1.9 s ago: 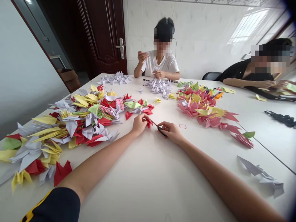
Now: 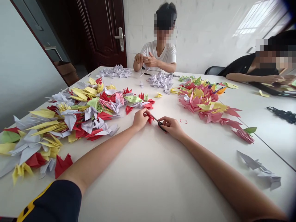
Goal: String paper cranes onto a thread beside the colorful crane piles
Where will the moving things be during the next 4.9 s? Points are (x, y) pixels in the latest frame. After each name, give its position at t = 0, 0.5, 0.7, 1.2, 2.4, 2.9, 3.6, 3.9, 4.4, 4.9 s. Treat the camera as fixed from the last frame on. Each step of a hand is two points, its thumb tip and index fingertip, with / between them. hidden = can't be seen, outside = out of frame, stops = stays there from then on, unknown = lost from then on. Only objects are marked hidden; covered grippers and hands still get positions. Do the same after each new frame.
red paper crane: (150, 117) (150, 117) (150, 117) (151, 118) (148, 115) (146, 111) stops
left hand: (145, 118)/(150, 116) (146, 118)/(150, 116) (146, 118)/(150, 116) (146, 118)/(151, 116) (145, 116)/(147, 112) (147, 112)/(145, 110) (145, 112)/(144, 108) (146, 113)/(147, 110) stops

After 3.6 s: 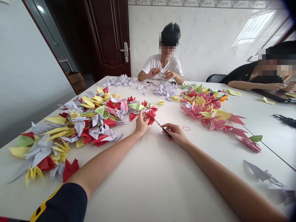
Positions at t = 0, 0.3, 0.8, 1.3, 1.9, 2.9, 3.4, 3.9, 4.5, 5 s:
black-handled scissors: (163, 128) (163, 128) (163, 129) (163, 129) (163, 129) (163, 130) (166, 124) (163, 129) (170, 121) (172, 120)
red paper crane: (150, 117) (151, 118) (151, 118) (151, 118) (151, 118) (151, 119) (148, 116) (146, 114) (160, 101) hidden
left hand: (148, 119)/(148, 114) (149, 120)/(150, 117) (150, 119)/(149, 118) (150, 119)/(149, 118) (150, 120)/(150, 118) (150, 120)/(150, 118) (149, 115)/(147, 116) (146, 116)/(146, 115) (145, 110)/(143, 113) (153, 117)/(151, 118)
right hand: (162, 130)/(161, 128) (162, 130)/(161, 128) (162, 132)/(160, 128) (162, 132)/(160, 129) (162, 132)/(160, 129) (162, 133)/(160, 129) (165, 127)/(164, 125) (162, 132)/(160, 128) (169, 123)/(169, 121) (170, 122)/(175, 120)

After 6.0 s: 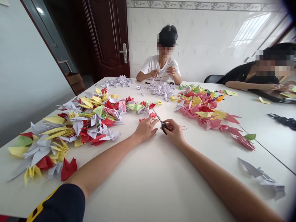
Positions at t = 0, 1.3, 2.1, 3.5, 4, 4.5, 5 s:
black-handled scissors: (162, 123) (164, 123) (162, 125) (160, 129) stops
red paper crane: (142, 120) (150, 119) (152, 119) (147, 120) stops
left hand: (156, 128)/(157, 121) (150, 120)/(152, 119) (151, 122)/(153, 121) (145, 121)/(149, 118) (147, 120)/(149, 115) stops
right hand: (162, 127)/(163, 123) (161, 126)/(163, 123) (160, 128)/(161, 125) (159, 132)/(158, 128) stops

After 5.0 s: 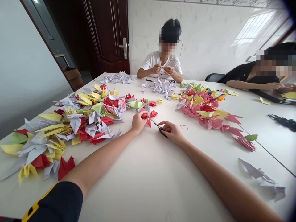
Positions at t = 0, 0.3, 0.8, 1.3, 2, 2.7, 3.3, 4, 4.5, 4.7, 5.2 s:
red paper crane: (147, 118) (147, 118) (147, 118) (142, 113) (146, 115) (143, 112) (144, 112) (145, 113) (145, 113) (143, 113) (146, 113)
left hand: (146, 119)/(149, 113) (146, 119)/(149, 113) (146, 119)/(149, 113) (140, 116)/(143, 109) (142, 118)/(150, 111) (142, 116)/(147, 110) (141, 116)/(147, 111) (142, 118)/(149, 113) (142, 117)/(147, 111) (141, 116)/(145, 110) (142, 117)/(148, 111)

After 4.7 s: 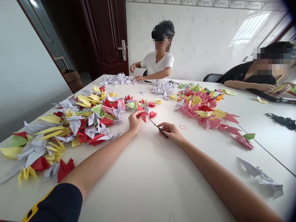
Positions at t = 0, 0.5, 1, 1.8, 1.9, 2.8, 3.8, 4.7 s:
black-handled scissors: (159, 128) (159, 128) (159, 128) (180, 116) (179, 116) (162, 122) stops
red paper crane: (142, 113) (145, 114) (145, 115) (178, 107) (174, 108) stops
pale lavender paper crane: (115, 136) (115, 136) (115, 136) (115, 136) (115, 136) (115, 136) (115, 136) (142, 128)
left hand: (140, 116)/(145, 111) (141, 117)/(147, 112) (142, 118)/(149, 112) (141, 116)/(147, 114) (142, 116)/(147, 115) (109, 124)/(112, 119) (109, 134)/(112, 126) (141, 122)/(146, 119)
right hand: (158, 132)/(156, 128) (158, 131)/(156, 128) (158, 131)/(156, 128) (179, 115)/(179, 117) (177, 116)/(179, 117) (161, 126)/(161, 122) stops

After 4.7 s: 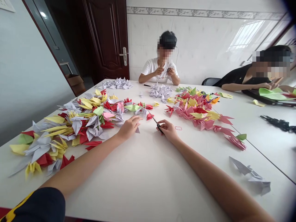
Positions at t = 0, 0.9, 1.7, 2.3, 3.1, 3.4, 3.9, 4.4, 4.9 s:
pale lavender paper crane: (138, 128) (135, 129) (135, 128) (141, 127) (138, 125) (136, 123) stops
left hand: (139, 123)/(143, 121) (138, 125)/(137, 126) (134, 129)/(140, 120) (137, 121)/(138, 117) (142, 129)/(141, 125) (141, 127)/(139, 123) (140, 125)/(139, 122) (139, 124)/(138, 122) (138, 121)/(135, 122)

